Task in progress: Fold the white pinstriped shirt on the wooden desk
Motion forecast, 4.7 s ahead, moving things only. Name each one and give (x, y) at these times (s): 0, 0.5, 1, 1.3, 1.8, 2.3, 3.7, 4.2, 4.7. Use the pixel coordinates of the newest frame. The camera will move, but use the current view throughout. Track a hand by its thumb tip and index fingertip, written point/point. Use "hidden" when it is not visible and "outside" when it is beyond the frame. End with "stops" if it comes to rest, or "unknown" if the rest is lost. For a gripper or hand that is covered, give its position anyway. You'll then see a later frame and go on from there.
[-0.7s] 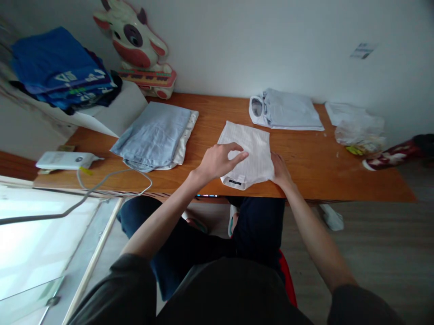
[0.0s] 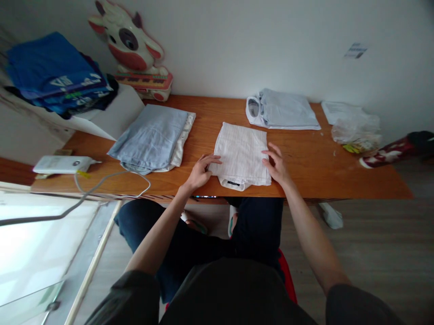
white pinstriped shirt: (241, 155) (240, 156) (240, 157) (240, 157) (240, 156) (241, 156) (241, 164) (267, 153) (253, 185)
left hand: (209, 175)/(222, 165) (214, 165)/(218, 160) (212, 166)/(219, 164) (213, 165)/(219, 165) (211, 166)/(220, 167) (216, 167)/(224, 167) (229, 159)/(230, 158) (255, 194)/(249, 175) (253, 174)/(258, 160)
right hand: (264, 160)/(262, 154) (259, 164)/(258, 156) (259, 164)/(257, 157) (259, 164)/(257, 156) (267, 162)/(261, 153) (271, 163)/(260, 160) (237, 171)/(232, 152) (336, 186)/(348, 170) (280, 266)/(263, 252)

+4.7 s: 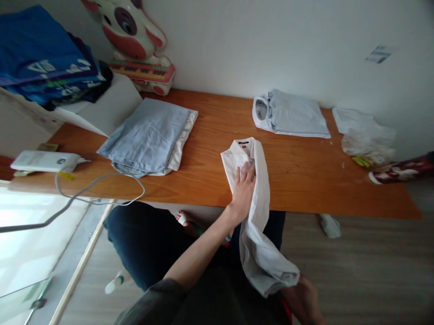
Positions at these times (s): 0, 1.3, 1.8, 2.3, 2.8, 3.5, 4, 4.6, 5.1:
white pinstriped shirt: (256, 199) (268, 210) (265, 208) (263, 195) (262, 196) (271, 195) (265, 195) (263, 194) (269, 213)
left hand: (256, 185)/(264, 170) (230, 215)/(231, 215) (182, 189)/(185, 192) (172, 121)/(166, 113) (195, 158)/(189, 147) (239, 218)/(243, 202) (235, 233)/(231, 223) (229, 245)/(229, 236) (224, 265)/(228, 262)
right hand: (280, 290)/(263, 271) (300, 228)/(302, 219) (323, 220)/(322, 218) (334, 190)/(339, 182) (315, 209)/(310, 211) unknown

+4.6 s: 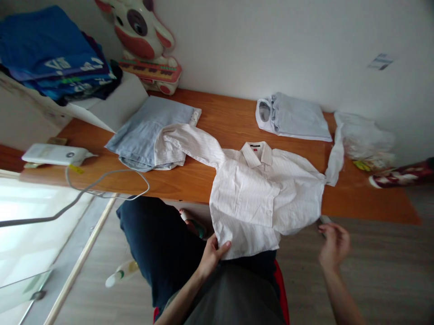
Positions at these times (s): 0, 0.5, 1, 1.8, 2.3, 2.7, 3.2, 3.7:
white pinstriped shirt: (264, 194) (271, 212) (265, 217) (262, 214) (261, 214) (257, 216) (259, 213) (260, 211)
left hand: (231, 242)/(230, 234) (227, 260)/(230, 257) (218, 254)/(213, 259) (238, 167)/(236, 153) (186, 173)/(178, 167) (180, 152)/(174, 141) (227, 186)/(236, 174) (208, 189)/(221, 184)
right hand: (329, 227)/(333, 219) (333, 261)/(332, 263) (311, 242)/(314, 246) (287, 169)/(291, 156) (253, 174)/(247, 161) (224, 175)/(221, 163) (290, 174)/(279, 162) (314, 213)/(321, 203)

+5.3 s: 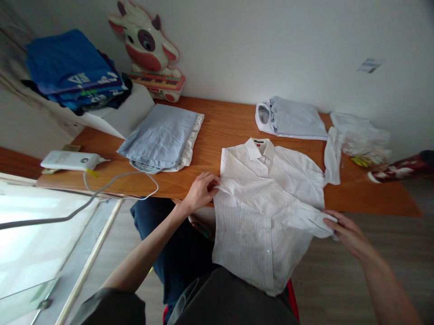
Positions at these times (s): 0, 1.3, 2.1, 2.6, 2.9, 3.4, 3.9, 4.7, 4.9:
left hand: (217, 189)/(219, 187) (210, 191)/(216, 191) (228, 172)/(230, 162) (229, 171)/(227, 156) (227, 170)/(228, 156) (235, 172)/(229, 156) stops

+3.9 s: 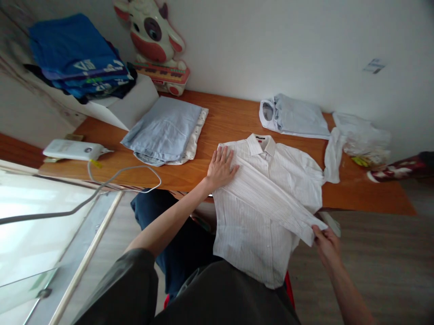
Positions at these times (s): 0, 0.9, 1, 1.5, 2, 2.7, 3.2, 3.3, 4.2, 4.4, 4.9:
left hand: (238, 167)/(234, 151) (240, 168)/(235, 151) (240, 168)/(234, 151) (240, 166)/(230, 148) (211, 206)/(215, 206) (227, 255)/(230, 247) (229, 257)/(231, 254) (229, 258)/(231, 259) (219, 259)/(224, 260) (225, 257)/(225, 259) (218, 245)/(215, 241)
right hand: (314, 225)/(315, 223) (304, 215)/(300, 215) stops

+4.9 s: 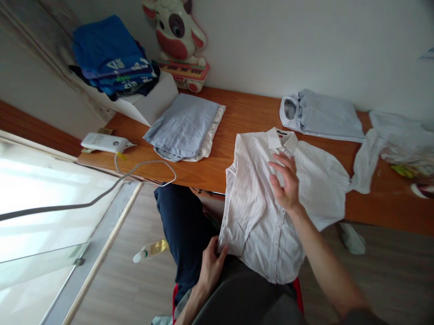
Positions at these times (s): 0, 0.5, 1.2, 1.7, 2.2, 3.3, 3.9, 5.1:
white pinstriped shirt: (277, 206) (279, 200) (266, 198) (271, 190) (268, 183) (266, 185) (284, 190) (283, 188)
left hand: (228, 245)/(225, 241) (231, 230)/(225, 218) (272, 226)/(275, 221) (339, 182)/(343, 174) (339, 192)/(339, 165) (348, 188)/(339, 160) (322, 219)/(305, 196) (291, 194)/(287, 183)
right hand: (271, 174)/(266, 162) (365, 182)/(369, 175) (366, 153)/(373, 151) outside outside outside unknown

